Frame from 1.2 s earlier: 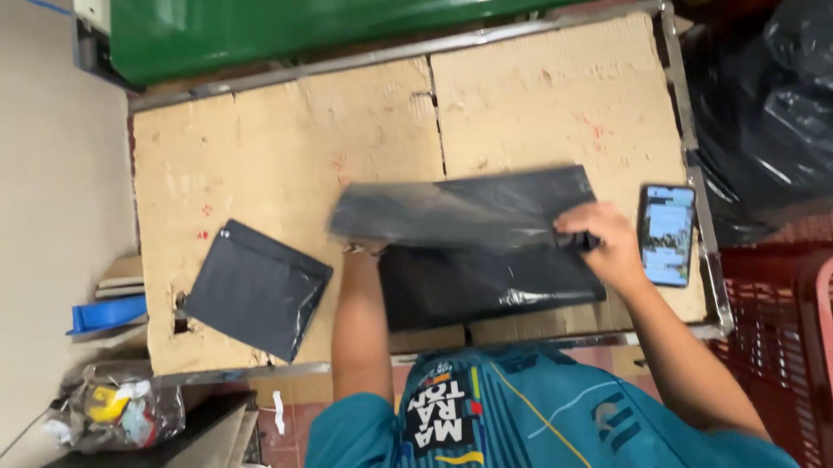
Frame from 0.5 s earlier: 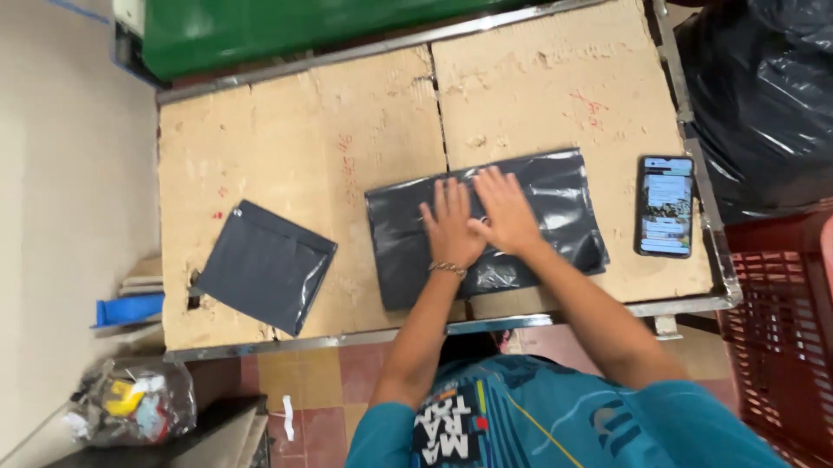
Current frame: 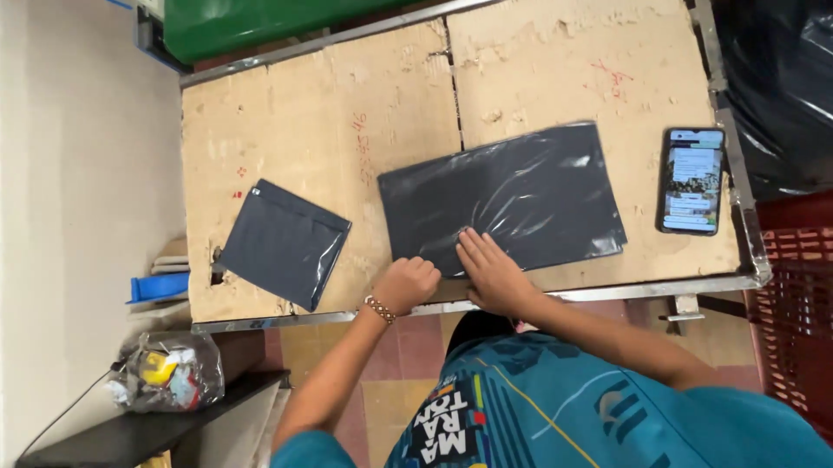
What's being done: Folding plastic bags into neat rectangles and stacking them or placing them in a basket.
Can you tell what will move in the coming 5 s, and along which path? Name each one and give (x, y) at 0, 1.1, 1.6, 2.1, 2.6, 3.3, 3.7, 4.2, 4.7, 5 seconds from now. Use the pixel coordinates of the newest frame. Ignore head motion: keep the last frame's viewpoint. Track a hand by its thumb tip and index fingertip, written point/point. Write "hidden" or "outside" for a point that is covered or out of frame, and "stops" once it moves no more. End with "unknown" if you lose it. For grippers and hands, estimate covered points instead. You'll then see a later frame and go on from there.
black plastic bag: (501, 200) (531, 201) (421, 219) (384, 238) (281, 240) (284, 238) (283, 264) (435, 267) outside outside
black plastic bag: (284, 244) (284, 244) (284, 244) (313, 235) hidden hidden hidden hidden hidden hidden
left hand: (439, 280)/(429, 283) (478, 181)/(460, 170) (243, 238)/(235, 230) (239, 223)/(230, 231) (236, 238)/(232, 233) (258, 216)/(232, 202) (259, 241)/(244, 234) (385, 283)/(363, 252) (568, 310)/(563, 311) (632, 330)/(627, 337)
right hand: (471, 295)/(457, 249) (559, 243)/(575, 242) (456, 206)/(471, 192) (388, 213)/(400, 191) (312, 234)/(317, 229) (263, 312)/(257, 277) (301, 248)/(302, 200) (471, 272)/(478, 257) outside outside

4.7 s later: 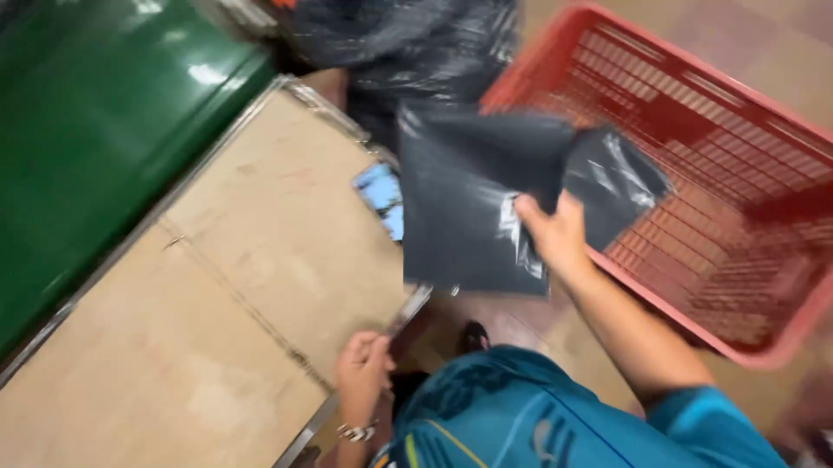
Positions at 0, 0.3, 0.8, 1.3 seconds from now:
black plastic bag: (479, 202) (724, 122) (620, 193) (618, 193)
left hand: (384, 339)/(384, 341) (424, 318)/(426, 326) (583, 162)/(574, 157) (587, 167)/(570, 154)
right hand: (526, 200)/(532, 198) (747, 140)/(757, 133) (640, 202)/(641, 208) (636, 204)/(640, 211)

